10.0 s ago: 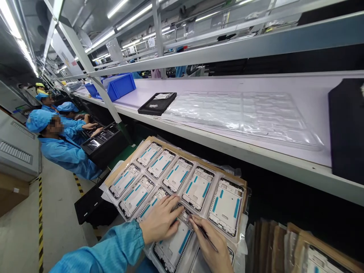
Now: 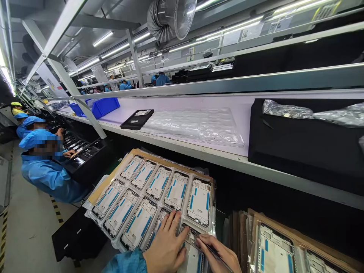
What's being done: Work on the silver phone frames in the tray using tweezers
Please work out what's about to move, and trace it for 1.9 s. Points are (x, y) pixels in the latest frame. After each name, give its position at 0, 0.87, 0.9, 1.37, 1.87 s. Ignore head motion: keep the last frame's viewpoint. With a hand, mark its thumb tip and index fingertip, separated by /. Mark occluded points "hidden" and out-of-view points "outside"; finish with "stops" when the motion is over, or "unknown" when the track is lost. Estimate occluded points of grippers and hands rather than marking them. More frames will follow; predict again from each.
left hand: (178, 250)/(189, 229) (177, 252)/(189, 229) (177, 252)/(189, 229) (177, 252)/(189, 230) (186, 249)/(190, 227)

